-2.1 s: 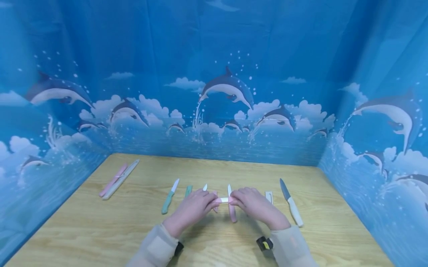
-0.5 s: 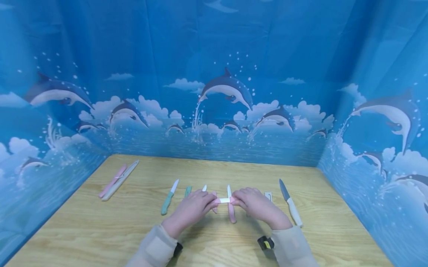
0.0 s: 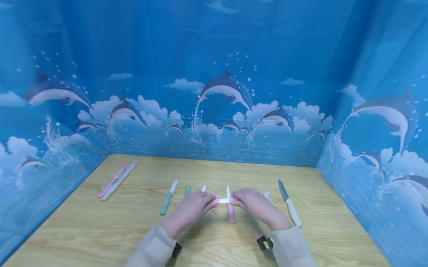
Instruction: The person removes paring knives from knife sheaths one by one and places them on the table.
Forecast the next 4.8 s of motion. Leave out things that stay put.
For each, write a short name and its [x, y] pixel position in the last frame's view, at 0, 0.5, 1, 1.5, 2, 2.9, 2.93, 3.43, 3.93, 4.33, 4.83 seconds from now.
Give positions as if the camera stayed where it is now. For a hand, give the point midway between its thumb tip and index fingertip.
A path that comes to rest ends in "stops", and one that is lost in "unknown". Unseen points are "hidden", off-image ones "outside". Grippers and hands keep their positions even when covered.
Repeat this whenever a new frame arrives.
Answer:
pink paring knife with white blade: [216, 201] [215, 201] [215, 200] [214, 200] [213, 199] [182, 186] [180, 185] [154, 183] [142, 188] [137, 192] [137, 193]
pink knife sheath: [233, 200] [234, 199] [235, 199] [236, 198] [238, 196] [233, 191] [232, 190] [200, 182] [165, 186] [148, 193] hidden
left hand: [217, 204] [215, 205] [215, 205] [214, 204] [212, 202] [182, 192] [179, 191] [156, 188] [142, 192] [134, 200] [136, 196]
right hand: [230, 202] [230, 201] [233, 201] [234, 201] [235, 198] [230, 192] [229, 192] [201, 185] [165, 189] [149, 196] [145, 199]

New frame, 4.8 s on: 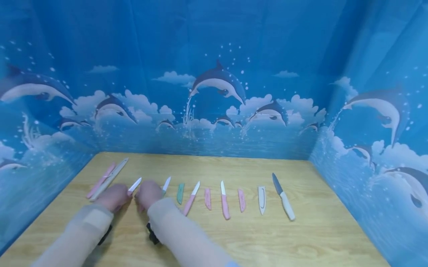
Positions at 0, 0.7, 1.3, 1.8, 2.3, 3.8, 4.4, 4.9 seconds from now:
left hand: [127, 196] [126, 195] [126, 195] [126, 195] [110, 181] unknown
right hand: [137, 199] [143, 194] [143, 194] [142, 197] [154, 175] [140, 203] [143, 200] [143, 198]

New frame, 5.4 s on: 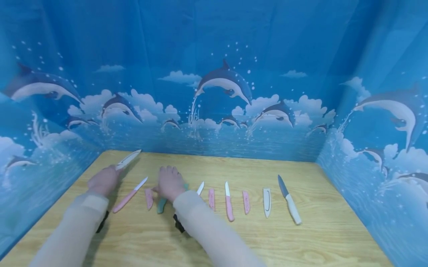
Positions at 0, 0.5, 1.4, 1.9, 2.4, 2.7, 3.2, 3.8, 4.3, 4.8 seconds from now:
white-handled knife with steel blade: [117, 168] [142, 165] [190, 184] [204, 199] [211, 206] [211, 208] stops
white slotted knife sheath: [129, 159] [158, 155] [207, 177] [221, 194] [227, 201] [228, 203] [228, 205] stops
left hand: [117, 173] [143, 171] [190, 190] [206, 203] [212, 210] [213, 211] stops
right hand: [156, 179] [182, 171] [213, 178] [220, 191] [225, 201] [224, 203] [225, 207] stops

